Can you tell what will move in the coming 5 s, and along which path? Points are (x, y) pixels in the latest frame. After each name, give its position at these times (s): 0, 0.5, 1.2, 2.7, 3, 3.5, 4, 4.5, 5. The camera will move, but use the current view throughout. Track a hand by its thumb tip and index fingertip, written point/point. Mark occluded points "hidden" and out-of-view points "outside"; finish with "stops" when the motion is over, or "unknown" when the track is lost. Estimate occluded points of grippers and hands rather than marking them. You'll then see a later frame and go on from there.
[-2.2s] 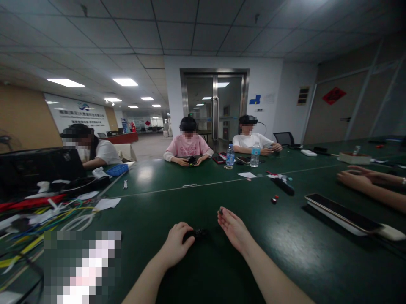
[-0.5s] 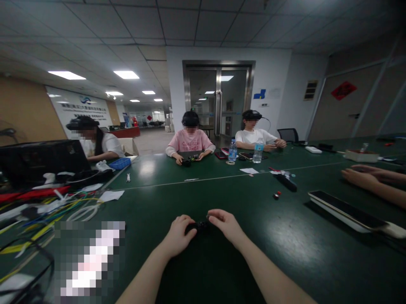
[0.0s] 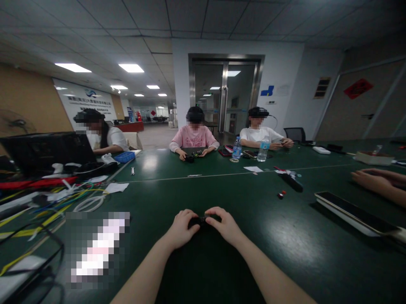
right hand: (207, 219)/(205, 215) (206, 226)/(204, 221) (208, 224)/(205, 219) (207, 225)/(203, 221) (207, 225)/(203, 221) (208, 224)/(205, 218) (206, 226)/(203, 221) (208, 223)/(205, 218) (219, 207)/(214, 204)

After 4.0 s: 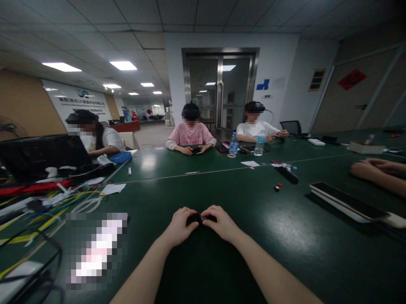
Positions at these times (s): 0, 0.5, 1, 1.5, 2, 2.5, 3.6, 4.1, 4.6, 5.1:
left hand: (197, 223)/(199, 215) (197, 223)/(198, 215) (197, 220)/(199, 214) (199, 219)/(199, 211) (197, 219)/(198, 214) (198, 220)/(198, 215) (199, 226)/(198, 216) (196, 232)/(198, 218) (197, 228)/(198, 217) (198, 225)/(198, 216)
right hand: (204, 222)/(201, 217) (206, 219)/(203, 214) (216, 203)/(212, 200) (214, 207)/(209, 203) (215, 208)/(209, 205) (212, 211)/(206, 208) (216, 208)/(209, 202) (215, 215)/(207, 209) (204, 228)/(200, 218) (203, 224)/(200, 218)

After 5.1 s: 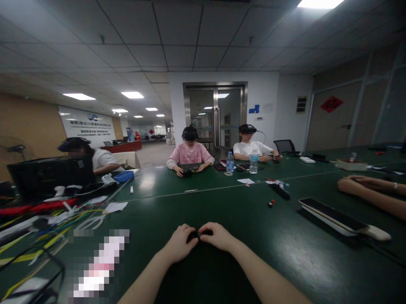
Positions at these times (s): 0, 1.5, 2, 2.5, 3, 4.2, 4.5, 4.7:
small USB receiver: hidden (200, 237) (200, 237) (200, 237) hidden (221, 214) stops
right hand: (202, 238)/(199, 233) (204, 236)/(200, 232) (203, 237)/(200, 232) (203, 237)/(200, 233) (203, 236)/(200, 233) (222, 210)/(221, 208) (225, 210)/(223, 208) (226, 210)/(224, 207)

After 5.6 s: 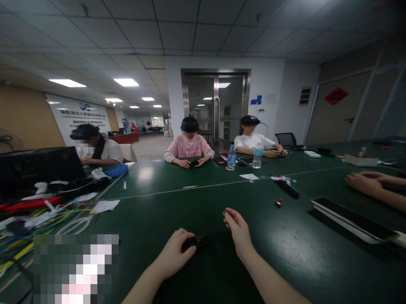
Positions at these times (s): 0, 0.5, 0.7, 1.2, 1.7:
small USB receiver: (224, 214) (223, 212) (224, 211) (222, 214) (201, 240)
right hand: (227, 215)/(227, 210) (226, 214)/(226, 210) (225, 214)/(225, 210) (223, 217)/(223, 213) (204, 245)/(201, 237)

